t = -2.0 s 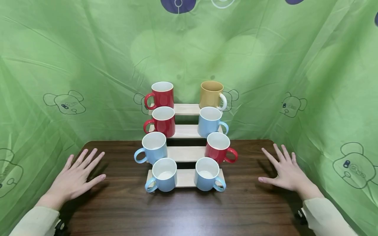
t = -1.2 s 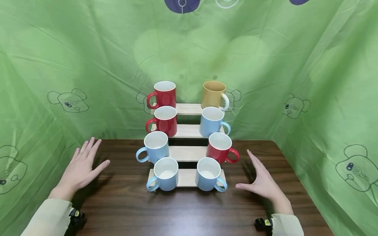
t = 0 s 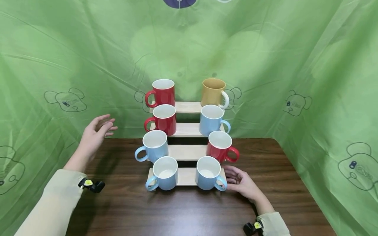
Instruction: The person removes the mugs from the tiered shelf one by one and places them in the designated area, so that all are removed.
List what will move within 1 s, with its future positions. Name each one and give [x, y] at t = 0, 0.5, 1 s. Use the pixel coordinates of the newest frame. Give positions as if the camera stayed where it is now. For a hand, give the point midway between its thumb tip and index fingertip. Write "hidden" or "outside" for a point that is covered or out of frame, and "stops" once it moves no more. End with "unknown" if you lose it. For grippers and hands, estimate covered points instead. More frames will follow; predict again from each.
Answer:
left hand: [108, 119] [123, 95] [145, 83]

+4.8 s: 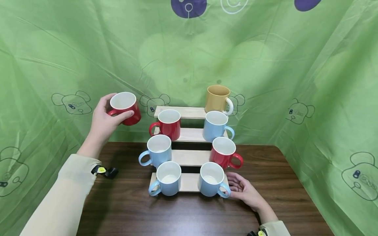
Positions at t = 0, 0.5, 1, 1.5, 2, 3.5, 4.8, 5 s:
red mug: [125, 108] [127, 125] [129, 137] [131, 142] [132, 145] stops
left hand: [121, 102] [123, 120] [125, 132] [127, 138] [128, 141] [129, 143] [129, 153] [133, 159]

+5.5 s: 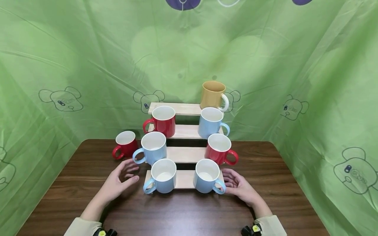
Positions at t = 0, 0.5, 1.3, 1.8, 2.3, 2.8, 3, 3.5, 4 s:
left hand: [134, 169] [141, 173] [146, 180] stops
right hand: [221, 181] [221, 181] [221, 180] [221, 180] [222, 181] [235, 167] [241, 151] [241, 107] [226, 90]

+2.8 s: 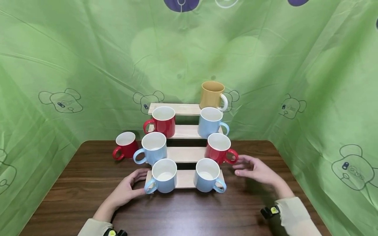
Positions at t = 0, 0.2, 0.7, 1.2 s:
right hand: [234, 166] [240, 150] [240, 106] [225, 90]

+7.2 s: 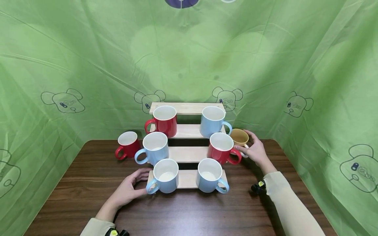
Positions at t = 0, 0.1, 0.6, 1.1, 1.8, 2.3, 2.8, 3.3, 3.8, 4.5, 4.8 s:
right hand: [240, 139] [240, 139] [239, 141] [241, 139] [242, 114] [232, 110] [219, 112] [214, 114] stops

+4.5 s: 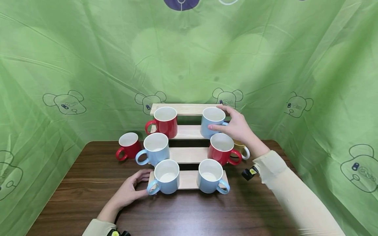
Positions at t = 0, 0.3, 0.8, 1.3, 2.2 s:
light blue mug: [213, 122] [213, 122] [213, 122] [219, 115] [233, 110]
right hand: [213, 116] [213, 116] [213, 116] [219, 109] [234, 103]

